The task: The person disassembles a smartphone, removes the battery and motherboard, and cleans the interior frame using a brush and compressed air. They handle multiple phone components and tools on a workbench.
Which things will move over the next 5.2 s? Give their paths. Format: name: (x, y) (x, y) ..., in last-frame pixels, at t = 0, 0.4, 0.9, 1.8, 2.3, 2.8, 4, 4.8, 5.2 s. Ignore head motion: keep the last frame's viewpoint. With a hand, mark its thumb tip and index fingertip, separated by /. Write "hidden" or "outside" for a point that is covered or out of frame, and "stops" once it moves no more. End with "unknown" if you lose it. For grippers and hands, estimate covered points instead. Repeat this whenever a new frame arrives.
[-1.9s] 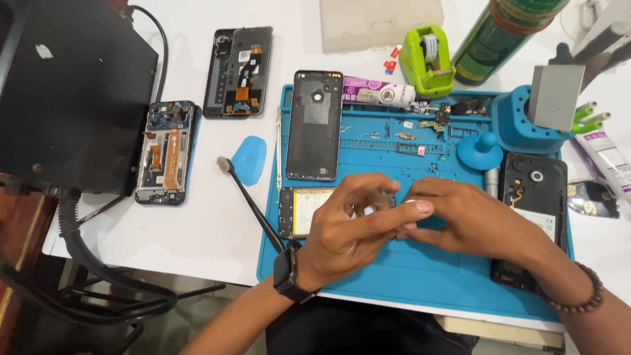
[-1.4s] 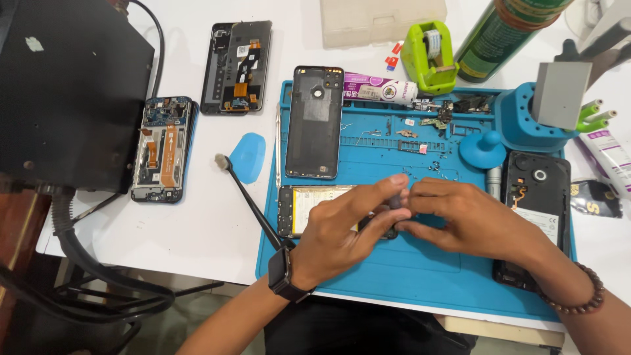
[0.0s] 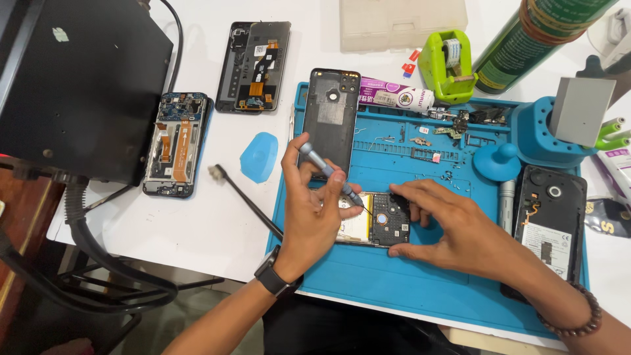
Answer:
blue-grey precision screwdriver: (333, 177) (335, 179) (339, 181) (334, 181) (341, 185) (342, 184) (356, 195) (325, 177) (330, 184)
black motherboard cover plate: (390, 219) (390, 219) (390, 219) (390, 219) (390, 219) (390, 219) (389, 219) (444, 171) (396, 159)
black toothbrush: (251, 204) (239, 220) stops
left hand: (344, 178)/(306, 135) (345, 180)/(308, 137) (353, 187)/(316, 143) (346, 185)/(309, 143) (356, 194)/(322, 151) (358, 190)/(325, 147) (370, 202)/(348, 170) (336, 177)/(295, 138) (341, 189)/(291, 141)
right hand: (393, 258)/(389, 190) (394, 257)/(389, 190) (394, 256)/(390, 191) (390, 258)/(389, 192) (389, 258)/(387, 194) (387, 257)/(386, 195) (386, 257)/(380, 190) (423, 212)/(441, 136) (388, 193)/(394, 145)

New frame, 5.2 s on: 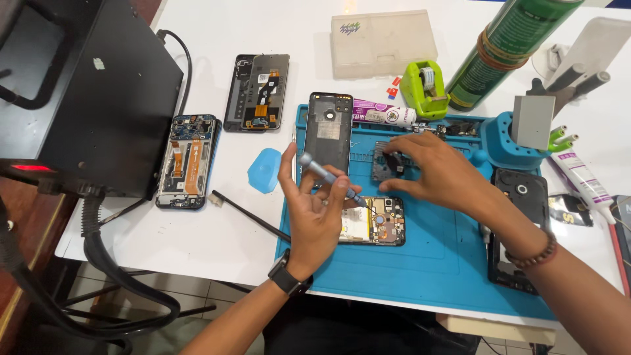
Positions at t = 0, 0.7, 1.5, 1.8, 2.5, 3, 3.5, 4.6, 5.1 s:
blue-grey precision screwdriver: (334, 182) (371, 162) (398, 160) (401, 159) (435, 149) (446, 144) (436, 152) (370, 222) (317, 215)
opened smartphone frame with motherboard: (351, 221) (351, 221) (360, 209) (361, 212) (357, 216) (365, 221) (382, 224) (382, 232) (364, 223)
left hand: (344, 185)/(299, 145) (388, 173)/(372, 140) (370, 241)/(376, 220) (369, 244)/(377, 226) (346, 248)/(356, 191) (352, 253)/(373, 196) (371, 262)/(382, 183) (361, 199)/(371, 197) (314, 220)/(322, 197)
right hand: (383, 192)/(386, 152) (382, 203)/(372, 161) (399, 197)/(397, 181) (399, 196)/(399, 180) (412, 180)/(414, 162) (419, 175)/(427, 152) (416, 180)/(418, 156) (407, 220)/(379, 195) (369, 222)/(367, 188)

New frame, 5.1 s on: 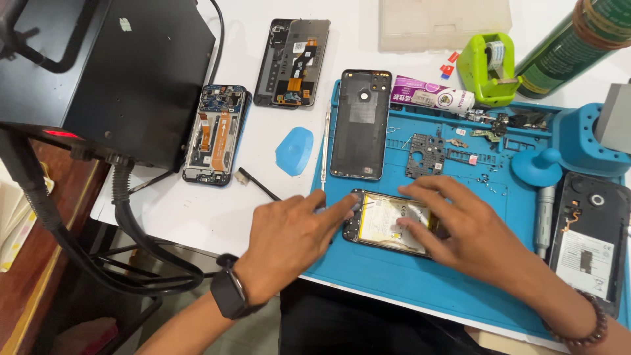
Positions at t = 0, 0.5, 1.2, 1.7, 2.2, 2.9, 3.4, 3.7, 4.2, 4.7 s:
blue-grey precision screwdriver: (347, 213) (331, 204) (333, 186) (355, 196) (341, 196) (356, 191) (361, 189) (363, 189) (367, 188) (371, 188)
black toothbrush: (268, 192) (268, 192) (260, 186) (283, 190) (287, 195) stops
left hand: (343, 218)/(354, 194) (332, 216)/(354, 190) (346, 200)/(364, 189) (370, 207)/(388, 194) (345, 208)/(366, 192) (370, 206)/(383, 194) (376, 205)/(387, 195) (387, 209)/(389, 197) (406, 197)/(400, 188) (377, 202)/(373, 186)
right hand: (404, 226)/(406, 188) (391, 237)/(389, 196) (391, 237)/(395, 192) (394, 236)/(400, 184) (394, 236)/(406, 182) (403, 226)/(408, 184) (402, 226)/(407, 180) (402, 227)/(407, 179) (403, 223)/(411, 173) (414, 206)/(413, 198)

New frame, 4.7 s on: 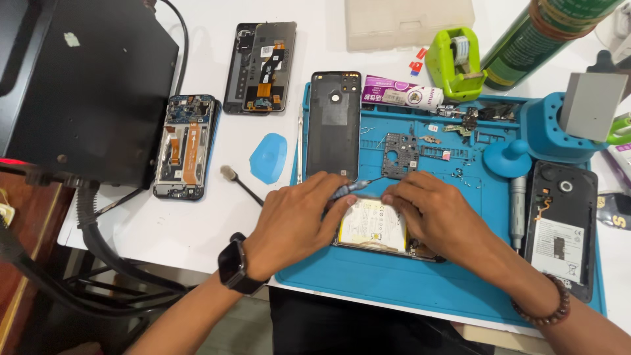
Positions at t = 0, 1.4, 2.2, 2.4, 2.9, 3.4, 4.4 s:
blue-grey precision screwdriver: (345, 190) (318, 236) (331, 244) (334, 242) (332, 245) (299, 228) (296, 213)
opened smartphone frame with motherboard: (385, 228) (365, 225) (363, 229) (363, 231) stops
left hand: (351, 204)/(347, 188) (327, 253)/(339, 234) (333, 253)/(352, 240) (330, 253)/(352, 239) (334, 254)/(353, 244) (309, 238)/(323, 215) (299, 220)/(310, 197)
right hand: (390, 205)/(389, 196) (374, 259)/(372, 234) (372, 262)/(371, 240) (368, 262)/(372, 238) (370, 263)/(373, 241) (367, 260)/(379, 249) (378, 227)/(380, 201)

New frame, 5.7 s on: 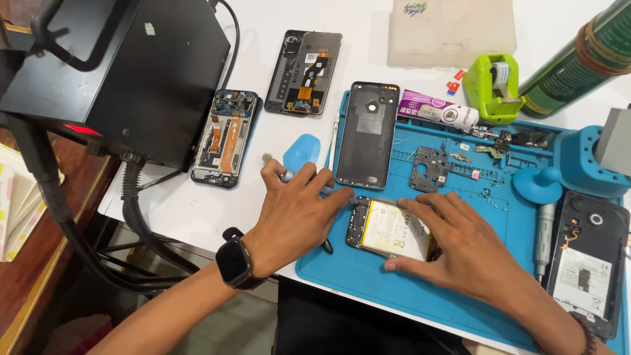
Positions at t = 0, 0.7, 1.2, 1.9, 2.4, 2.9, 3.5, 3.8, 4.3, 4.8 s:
blue-grey precision screwdriver: (321, 188) (316, 186) (315, 191) (361, 242) (373, 187) (405, 124) (411, 103) (413, 110) (364, 171) (342, 199)
opened smartphone frame with motherboard: (404, 231) (403, 230) (406, 232) (419, 228) stops
white phone battery with yellow edges: (395, 231) (393, 231) (398, 233) (434, 245) (453, 186) (474, 147) (464, 144) (460, 146) (451, 130) (451, 130)
left hand: (334, 208)/(346, 196) (341, 203)/(348, 196) (341, 206)/(347, 197) (392, 241)/(393, 231) (408, 182)/(410, 173) (434, 141)/(428, 121) (429, 125)/(423, 105) (405, 117)/(414, 119) (378, 173)/(389, 151) (356, 200)/(342, 172)
right hand: (391, 267)/(403, 202) (387, 264)/(395, 199) (387, 262)/(402, 207) (412, 255)/(406, 224) (467, 198)/(479, 164) (506, 162)/(518, 136) (482, 162)/(502, 129) (482, 164)/(505, 139) (441, 252)/(447, 176) (454, 266)/(431, 195)

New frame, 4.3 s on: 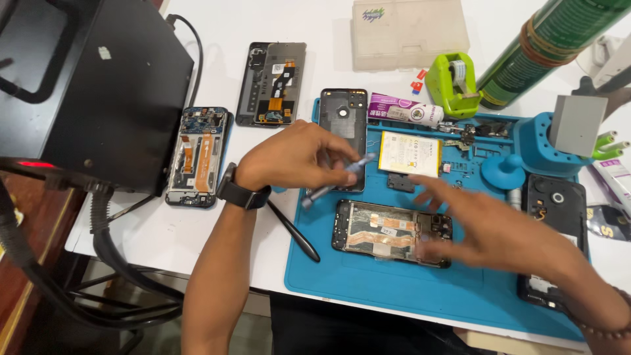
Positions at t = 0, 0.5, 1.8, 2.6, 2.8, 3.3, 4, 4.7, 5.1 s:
blue-grey precision screwdriver: (335, 181) (317, 211) (325, 202) stops
opened smartphone frame with motherboard: (391, 233) (396, 231) (429, 182) (412, 188) (409, 185) (411, 188) (408, 190) (406, 188) (403, 190)
left hand: (349, 182)/(359, 159) (331, 210)/(315, 183) (386, 160)/(448, 168) (364, 155)/(432, 158) (360, 156)/(426, 155) (419, 176)/(436, 172) (420, 178)/(432, 177) (415, 172)/(427, 172) (413, 171)/(426, 167)
right hand: (416, 252)/(415, 178) (430, 263)/(402, 198) (408, 218)/(421, 203) (416, 210)/(419, 217) (419, 208)/(425, 206) (433, 203)/(432, 205) (434, 198)/(428, 205) (423, 215)/(424, 202) (421, 219)/(437, 187)

